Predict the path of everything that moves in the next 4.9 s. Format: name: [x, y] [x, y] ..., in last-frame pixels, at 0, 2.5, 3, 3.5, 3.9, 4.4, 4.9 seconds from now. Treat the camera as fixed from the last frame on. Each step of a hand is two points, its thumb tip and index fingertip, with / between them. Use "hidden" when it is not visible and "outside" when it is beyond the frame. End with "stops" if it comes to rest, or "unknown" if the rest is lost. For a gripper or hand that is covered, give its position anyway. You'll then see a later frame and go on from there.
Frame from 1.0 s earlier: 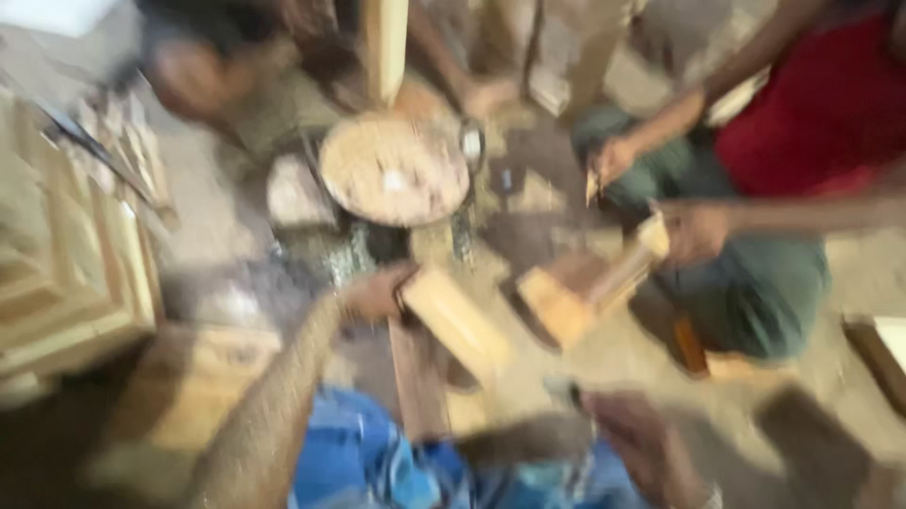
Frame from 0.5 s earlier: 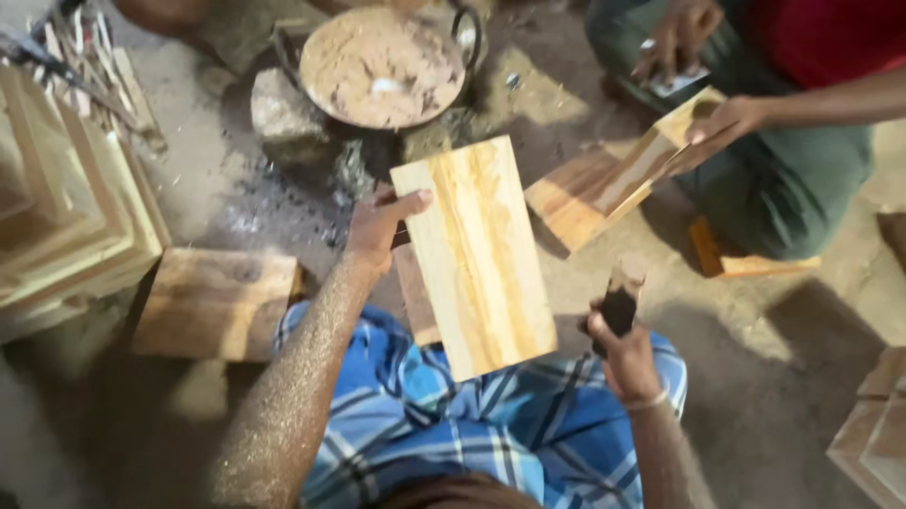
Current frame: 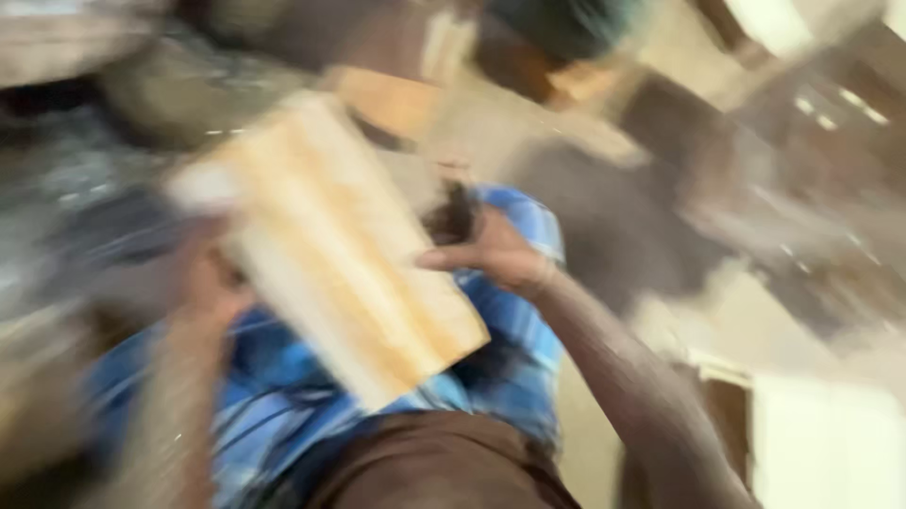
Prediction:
wooden box with striped slats and white panel: hidden hidden hidden hidden [246, 227] [325, 216] [320, 211]
black-handled putty knife: [453, 205] hidden hidden [426, 200] [450, 217] [402, 161] [115, 0]

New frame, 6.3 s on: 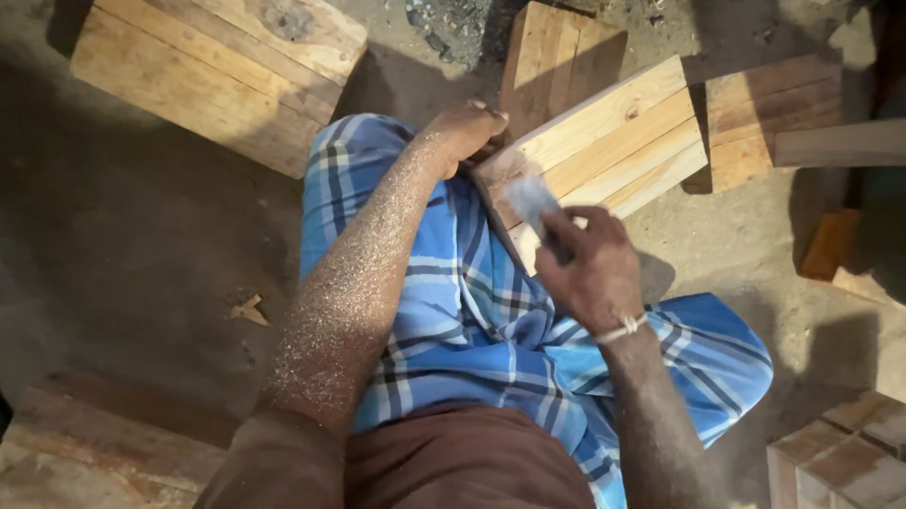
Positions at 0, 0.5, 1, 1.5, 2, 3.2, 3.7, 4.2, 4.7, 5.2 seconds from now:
wooden box with striped slats and white panel: [595, 158] [597, 157] [594, 158] [593, 155] [597, 156] [584, 169] [589, 168] [592, 157] [587, 166] [583, 178]
black-handled putty knife: [539, 213] [521, 200] [549, 208] [528, 204] [506, 216] [595, 175] [581, 184] [517, 222] [582, 198] outside
left hand: [505, 116]/[495, 119] [504, 100]/[494, 104] [496, 101]/[497, 115] [503, 89]/[507, 104] [513, 78]/[507, 89] [514, 150]/[496, 138] [515, 151]/[494, 141] [520, 149]/[496, 138] [522, 146]/[496, 138] [522, 144]/[503, 140]
right hand: [536, 252]/[541, 217] [525, 242]/[534, 204] [543, 235]/[556, 201] [524, 245]/[539, 213] [493, 232]/[519, 218] [585, 221]/[596, 189] [584, 219]/[592, 182] [514, 248]/[534, 226] [573, 219]/[589, 213] outside

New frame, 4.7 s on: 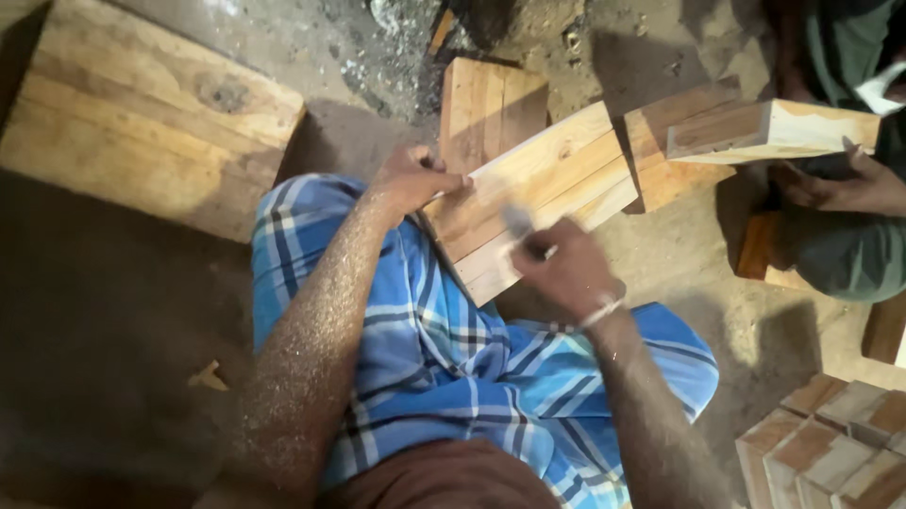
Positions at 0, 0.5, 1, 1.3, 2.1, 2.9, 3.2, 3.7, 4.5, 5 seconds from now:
black-handled putty knife: [524, 230] outside outside [651, 82] [490, 267] [567, 230] [604, 194] [641, 179] [614, 210] [485, 314]
right hand: [517, 251]/[532, 243] outside outside [691, 94]/[675, 84] [498, 300]/[499, 271] [577, 261]/[575, 238] [608, 227]/[613, 200] [637, 203]/[648, 180] [624, 240]/[627, 208] [491, 341]/[497, 310]

